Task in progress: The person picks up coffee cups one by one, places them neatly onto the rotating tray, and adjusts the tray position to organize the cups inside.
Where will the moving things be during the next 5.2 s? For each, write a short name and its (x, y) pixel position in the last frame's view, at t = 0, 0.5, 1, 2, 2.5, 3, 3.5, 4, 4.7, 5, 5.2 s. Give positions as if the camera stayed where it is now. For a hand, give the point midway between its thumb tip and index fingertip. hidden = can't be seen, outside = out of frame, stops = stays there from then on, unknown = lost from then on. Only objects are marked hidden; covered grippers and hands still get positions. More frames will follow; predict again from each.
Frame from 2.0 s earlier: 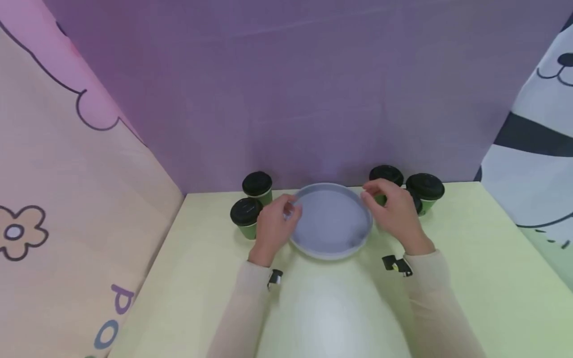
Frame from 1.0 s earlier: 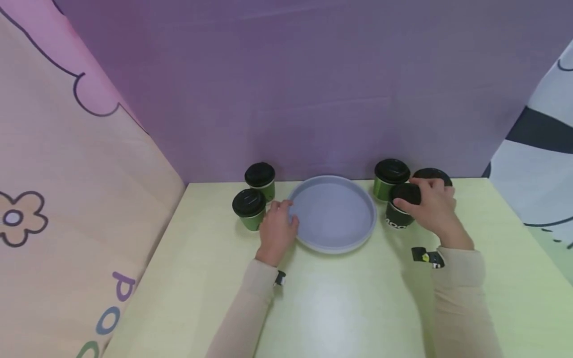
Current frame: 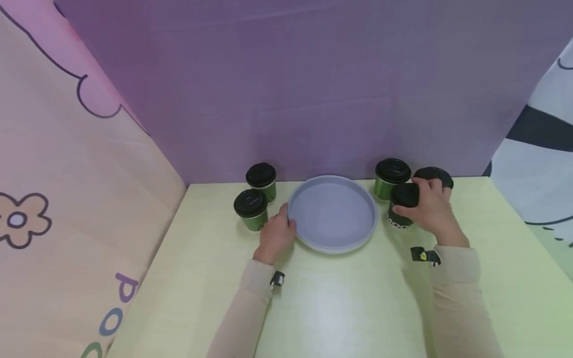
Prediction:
black coffee cup with lid: (403, 205) (401, 200) (394, 196) (362, 197) (347, 200) (336, 207) (329, 210) (326, 211) (322, 212) stops
right hand: (407, 193) (404, 188) (397, 186) (365, 190) (350, 197) (336, 203) (329, 207) (325, 208) (319, 209) stops

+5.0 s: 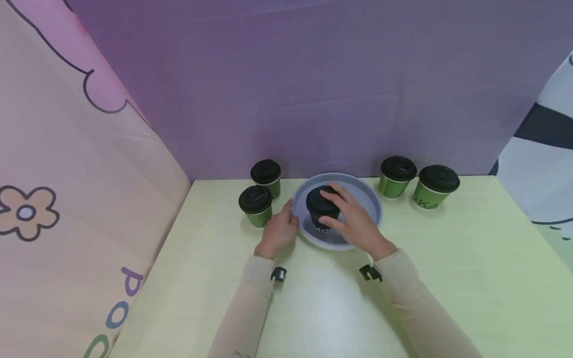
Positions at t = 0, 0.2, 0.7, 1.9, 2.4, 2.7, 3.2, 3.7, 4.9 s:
right hand: (322, 206) (322, 206) (322, 205) (323, 205) (335, 196) (352, 191) (406, 175) (442, 174) (436, 177)

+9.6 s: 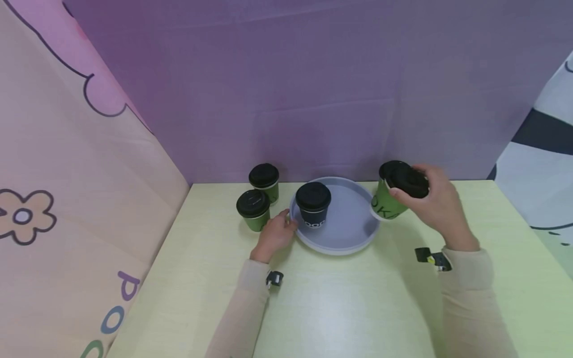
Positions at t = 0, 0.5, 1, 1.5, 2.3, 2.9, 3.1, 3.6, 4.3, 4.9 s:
green coffee cup with black lid: (398, 193) (385, 197) (373, 203) (363, 208) (351, 214) (344, 218) (343, 219) (339, 221) stops
right hand: (405, 178) (389, 184) (375, 190) (364, 196) (350, 205) (342, 211) (340, 213) (336, 216) (334, 216) (336, 211)

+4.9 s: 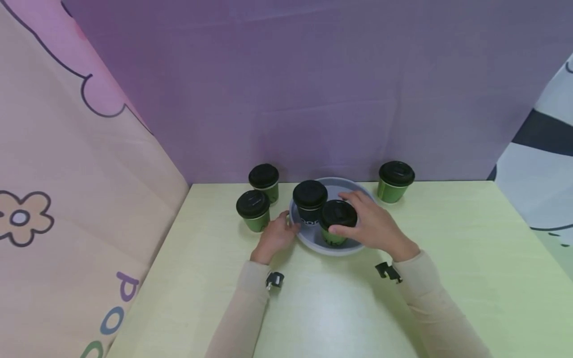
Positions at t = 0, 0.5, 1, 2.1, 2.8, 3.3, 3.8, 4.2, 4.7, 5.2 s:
right hand: (336, 212) (348, 201) (365, 195) (398, 183) (396, 186) (402, 183) (402, 184) (402, 186) stops

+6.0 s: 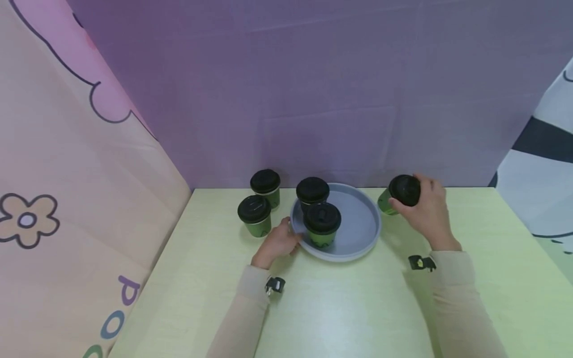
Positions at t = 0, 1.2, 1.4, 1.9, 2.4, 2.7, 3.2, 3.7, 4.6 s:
green coffee cup with black lid: (399, 194) (394, 195) (388, 198) (377, 205) (367, 211) (362, 216) (355, 222) (351, 225) (347, 228)
right hand: (405, 187) (396, 186) (391, 189) (377, 197) (365, 204) (359, 208) (351, 214) (346, 219) (342, 223)

